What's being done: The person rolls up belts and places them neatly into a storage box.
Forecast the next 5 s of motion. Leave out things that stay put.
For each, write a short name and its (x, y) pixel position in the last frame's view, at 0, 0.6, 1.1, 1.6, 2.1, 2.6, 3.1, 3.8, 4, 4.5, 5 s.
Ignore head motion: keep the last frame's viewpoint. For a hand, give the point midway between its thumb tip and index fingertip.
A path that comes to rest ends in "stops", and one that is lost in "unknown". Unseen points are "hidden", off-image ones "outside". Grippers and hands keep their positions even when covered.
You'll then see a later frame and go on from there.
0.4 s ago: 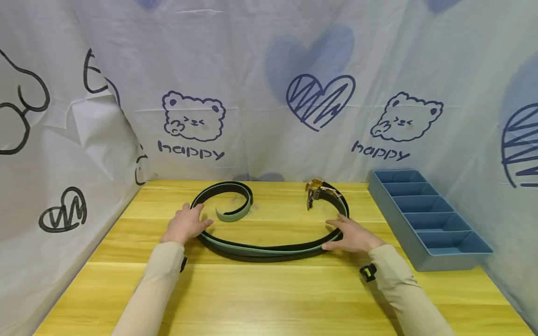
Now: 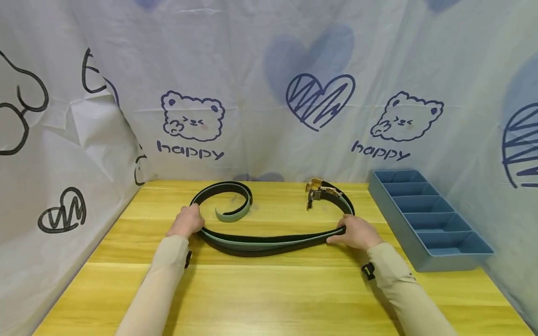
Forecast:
black belt with gold buckle: (265, 253) (266, 235) (270, 228) (278, 243) (284, 228) (282, 233) (287, 238) (284, 247) (278, 254) (297, 239) (304, 245)
green belt: (265, 245) (264, 227) (264, 222) (273, 228) stops
left hand: (202, 214) (195, 205) (189, 198) (192, 189) (207, 185) (220, 189) (208, 181) (213, 187) (219, 190) (218, 196) (207, 202)
right hand: (327, 233) (334, 227) (333, 222) (310, 224) (298, 226) (281, 233) (288, 239) (289, 246) (278, 251) (270, 238) (250, 250)

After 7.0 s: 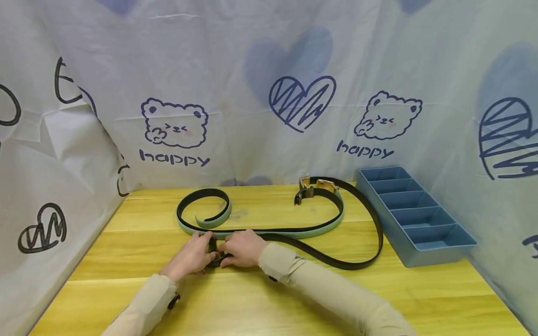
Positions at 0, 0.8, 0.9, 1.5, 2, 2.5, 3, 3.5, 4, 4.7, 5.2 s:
black belt with gold buckle: (303, 246) (303, 249) (303, 249) (305, 250) (306, 249) (308, 250) (312, 251) (314, 253) (322, 256) (330, 257) (343, 262)
left hand: (218, 242) (218, 242) (219, 243) (221, 250) (224, 245) (225, 252) (231, 251) (235, 252) (236, 251) (240, 251) (241, 250)
right hand: (222, 256) (220, 253) (220, 252) (224, 248) (223, 244) (224, 251) (231, 250) (231, 251) (236, 249) (238, 251) (240, 248)

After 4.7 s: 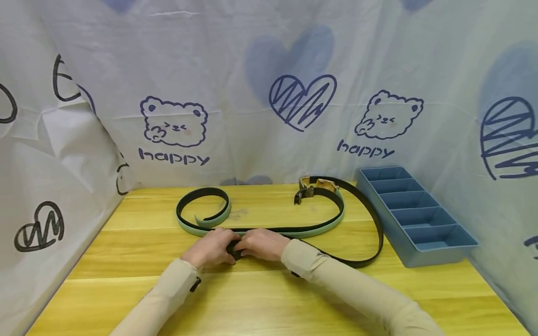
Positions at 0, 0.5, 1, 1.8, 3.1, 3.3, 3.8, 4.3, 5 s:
black belt with gold buckle: (330, 257) (343, 262) (342, 258) (343, 256) (343, 249) (343, 248) (343, 248) (342, 246) (340, 240)
left hand: (240, 251) (241, 250) (244, 249) (246, 248) (251, 249) (253, 250) stops
right hand: (237, 251) (240, 248) (241, 251) (246, 247) (252, 246) (254, 247) (255, 247) stops

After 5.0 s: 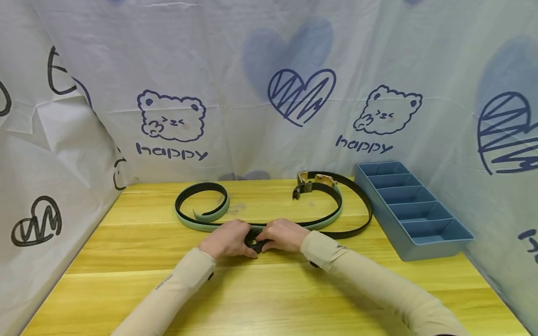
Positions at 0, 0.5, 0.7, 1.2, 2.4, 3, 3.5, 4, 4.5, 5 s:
black belt with gold buckle: (338, 235) (338, 235) (338, 232) (337, 229) (333, 224) (332, 223) stops

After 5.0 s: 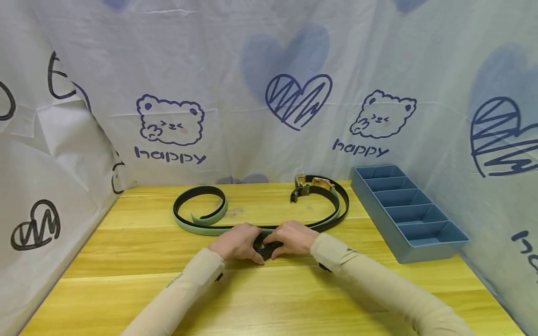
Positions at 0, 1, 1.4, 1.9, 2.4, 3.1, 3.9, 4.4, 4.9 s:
black belt with gold buckle: (326, 226) (326, 227) (324, 226) (323, 227) (277, 248) (278, 249) (277, 251) (281, 248) (282, 246)
left hand: (261, 250) (265, 250) (267, 248) (267, 249) (268, 248) (271, 245) (272, 247) (276, 250) (277, 251)
right hand: (265, 248) (267, 247) (270, 247) (270, 247) (274, 248) stops

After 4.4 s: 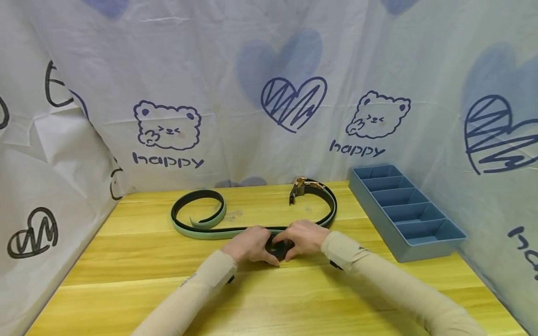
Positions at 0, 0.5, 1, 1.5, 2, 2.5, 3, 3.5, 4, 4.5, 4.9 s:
right hand: (276, 249) (277, 250) (279, 249) (279, 249) (306, 195) (323, 193) (332, 196) (339, 202) (322, 203) (280, 236) (280, 248)

